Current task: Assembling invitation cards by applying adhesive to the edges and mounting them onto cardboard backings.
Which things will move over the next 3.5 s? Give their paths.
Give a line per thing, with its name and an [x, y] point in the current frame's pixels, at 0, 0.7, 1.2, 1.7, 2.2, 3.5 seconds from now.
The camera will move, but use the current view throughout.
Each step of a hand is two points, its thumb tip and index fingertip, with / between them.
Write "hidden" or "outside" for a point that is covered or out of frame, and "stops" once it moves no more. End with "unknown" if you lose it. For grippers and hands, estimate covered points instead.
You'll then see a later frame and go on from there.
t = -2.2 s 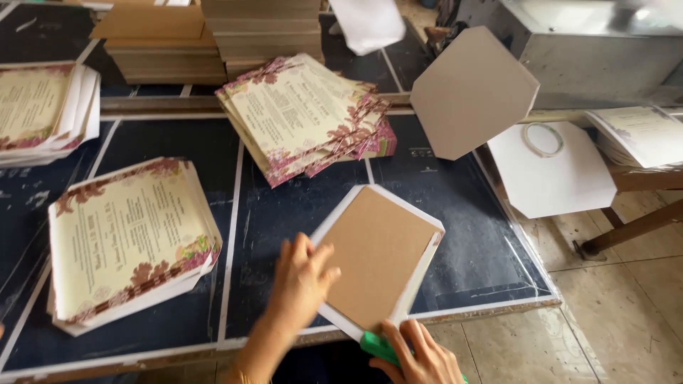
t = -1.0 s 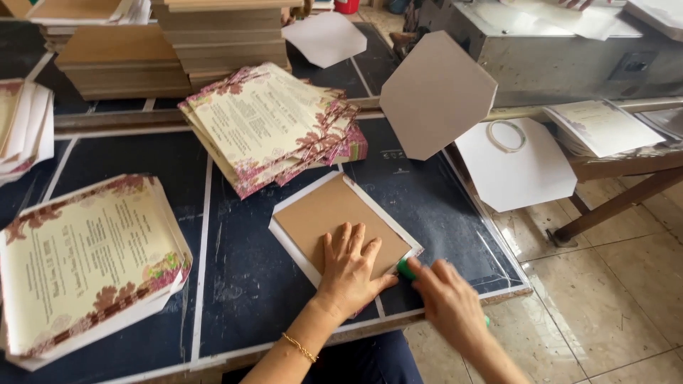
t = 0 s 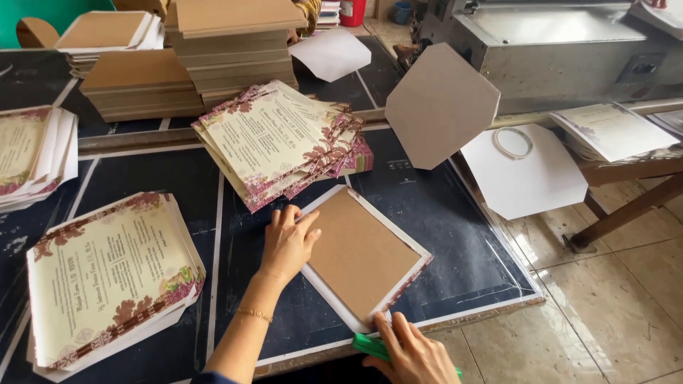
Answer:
green plastic folding tool: [378, 348] [473, 306] [426, 297] [425, 281] [432, 268] [446, 316]
floral invitation card with cardboard backing: [357, 256] [379, 298] [370, 268] [367, 269] [363, 271] [372, 279]
left hand: [317, 235]/[318, 218] [400, 376]/[387, 327] [405, 310]/[392, 258] [374, 327]/[376, 282] [355, 319]/[364, 287] [400, 366]/[382, 333]
right hand: [367, 360]/[379, 318] [459, 330]/[474, 321] [436, 299]/[428, 281] [429, 296]/[424, 272] [429, 289]/[426, 260] [433, 333]/[451, 326]

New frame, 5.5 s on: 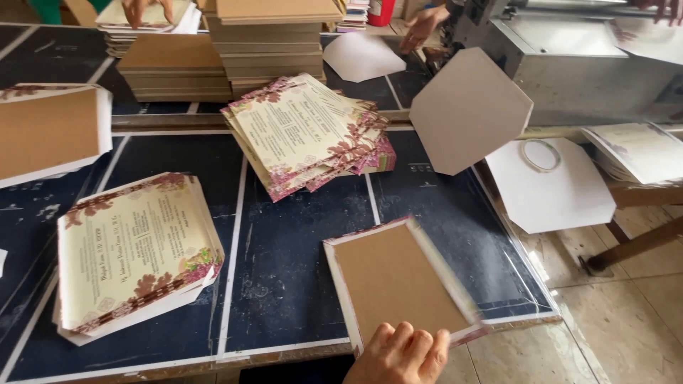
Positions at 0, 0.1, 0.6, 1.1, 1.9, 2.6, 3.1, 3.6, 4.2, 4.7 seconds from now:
green plastic folding tool: hidden hidden hidden [410, 344] [410, 302] [409, 270] [373, 221] [431, 235] [452, 296] [397, 202]
floral invitation card with cardboard backing: [399, 288] [404, 263] [331, 306] [343, 304] [344, 310] [371, 285] [369, 281] [370, 282] [361, 284] [311, 150]
left hand: [421, 339]/[437, 333] [391, 284]/[384, 311] [182, 328]/[127, 296] [338, 285]/[327, 245] [345, 326]/[343, 247] [329, 313]/[322, 309] [322, 311]/[316, 309] [324, 309]/[318, 306] [285, 280]/[295, 263] [154, 304]/[166, 296]

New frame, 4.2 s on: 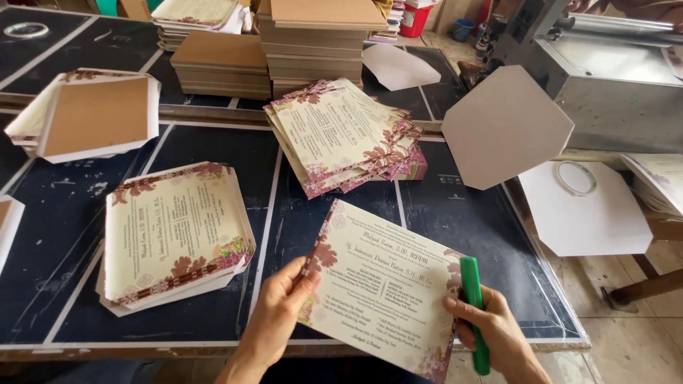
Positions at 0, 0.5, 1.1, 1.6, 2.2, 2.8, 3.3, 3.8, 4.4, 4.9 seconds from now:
green plastic folding tool: [474, 309] [426, 212] [319, 344] [289, 312] [504, 283] [503, 297] [418, 294] [416, 287] [411, 371] [498, 342]
floral invitation card with cardboard backing: [384, 288] [345, 154] stops
floral invitation card with cardboard backing: hidden hidden hidden [192, 270] [395, 300] [367, 262] [365, 258] [365, 264] [387, 282] [411, 301]
floral invitation card with cardboard backing: [176, 230] [176, 230] [194, 252] [197, 258] [201, 264] stops
left hand: [315, 275]/[324, 260] [186, 286]/[198, 279] [227, 282]/[232, 283] [120, 232]/[134, 240] [402, 218]/[419, 206] [412, 311]/[398, 297] [407, 305]/[396, 281] [366, 319]/[373, 291] [344, 260]/[337, 244] [416, 375]/[406, 331]
right hand: [446, 296]/[455, 306] [403, 204]/[401, 204] [325, 332]/[298, 306] [276, 324]/[281, 278] [500, 292]/[506, 267] [500, 309]/[501, 282] [438, 311]/[424, 278] [430, 322]/[414, 282] [430, 369]/[415, 347] [479, 358]/[492, 347]

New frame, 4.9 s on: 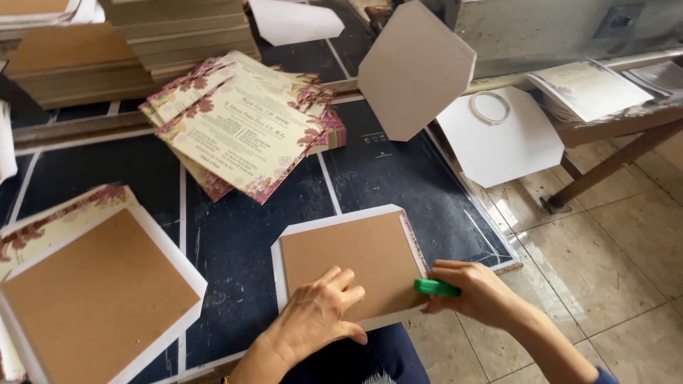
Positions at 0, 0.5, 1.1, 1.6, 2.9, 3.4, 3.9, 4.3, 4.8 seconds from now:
green plastic folding tool: [439, 288] [401, 251] [380, 249] [321, 305] [404, 259] [406, 242] [384, 336] [454, 309] [448, 229]
floral invitation card with cardboard backing: [350, 273] [336, 232] [332, 234] [334, 231] [335, 228] [334, 234] [347, 249] [366, 281] [350, 244]
left hand: [366, 344]/[348, 305] [377, 264]/[354, 223] [343, 298]/[337, 253] [310, 248]/[322, 244] [392, 262]/[367, 217] [360, 284]/[360, 246] [310, 222]/[307, 203] [362, 320]/[361, 314] [382, 284]/[367, 232]
right hand: [425, 308]/[434, 294] [408, 255]/[404, 236] [399, 270]/[382, 243] [343, 321]/[326, 288] [417, 264]/[406, 238] [408, 259]/[400, 236] [374, 334]/[380, 294] [442, 320]/[440, 295] [439, 246]/[441, 228]

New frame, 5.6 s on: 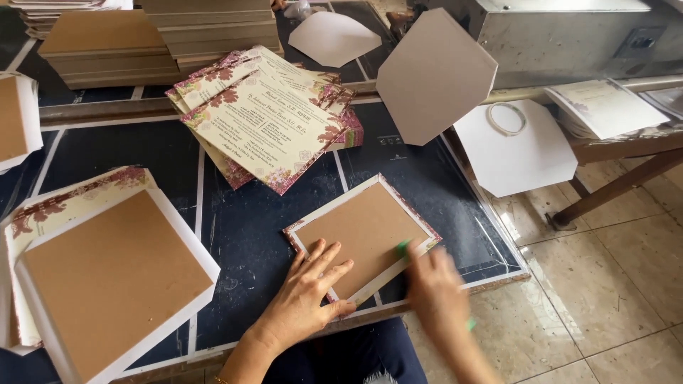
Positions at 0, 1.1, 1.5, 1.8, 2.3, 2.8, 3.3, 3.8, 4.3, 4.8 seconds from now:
green plastic folding tool: [408, 252] [327, 246] [296, 244] [407, 245] [404, 191] [422, 195] stops
floral invitation card with cardboard backing: [264, 130] [264, 130] [264, 130] [264, 130] [264, 130] [299, 126] [329, 123] [357, 127] stops
floral invitation card with cardboard backing: [362, 240] [361, 258] [362, 263] [354, 263] [364, 275] [287, 131] [282, 106] [287, 102] stops
floral invitation card with cardboard backing: [117, 282] [117, 282] [117, 282] [117, 282] [117, 282] [117, 282] [117, 282] [120, 280] [110, 284] [102, 293]
fanned pile of floral invitation cards: [238, 84] [238, 84] [238, 84] [238, 84] [238, 84] [238, 84] [253, 98] [257, 123] stops
left hand: [356, 304]/[354, 261] [340, 317]/[340, 303] [335, 345]/[332, 335] [346, 309]/[334, 301] [356, 292]/[335, 221] [241, 149]/[228, 153] [313, 125]/[255, 141] [136, 234]/[106, 217] [215, 247]/[182, 235] [195, 243]/[182, 241]

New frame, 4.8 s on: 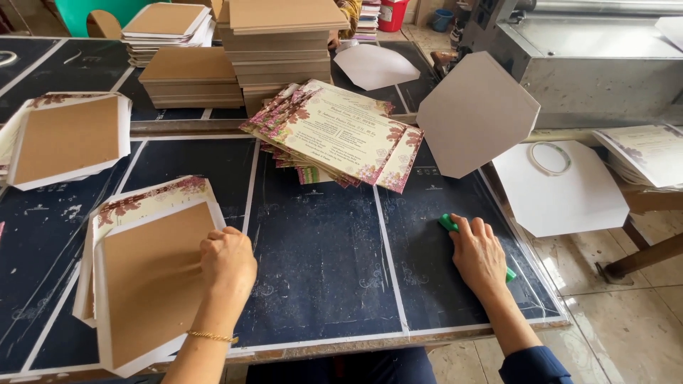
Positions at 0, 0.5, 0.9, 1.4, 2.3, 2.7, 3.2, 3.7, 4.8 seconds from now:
green plastic folding tool: [454, 226] [455, 229] [490, 260] [479, 277] [379, 300] [328, 343] [438, 359] [458, 281] [431, 278]
floral invitation card with cardboard backing: [160, 284] [199, 279] [369, 308] [360, 264] [357, 256] [362, 267] [380, 288] [371, 269] [357, 257]
left hand: [238, 250]/[227, 247] [247, 273]/[260, 256] [379, 361]/[389, 368] [411, 299]/[397, 283] [353, 320]/[356, 285] [327, 266]/[345, 259] [394, 381]/[387, 327] [411, 335]/[402, 283] [375, 314]/[380, 279]
right hand: [452, 233]/[454, 217] [455, 237]/[457, 220] [492, 273]/[493, 250] [480, 289]/[478, 265] [412, 327]/[390, 288] [340, 348]/[331, 322] [431, 360]/[430, 337] [450, 298]/[459, 284] [430, 300]/[424, 275]

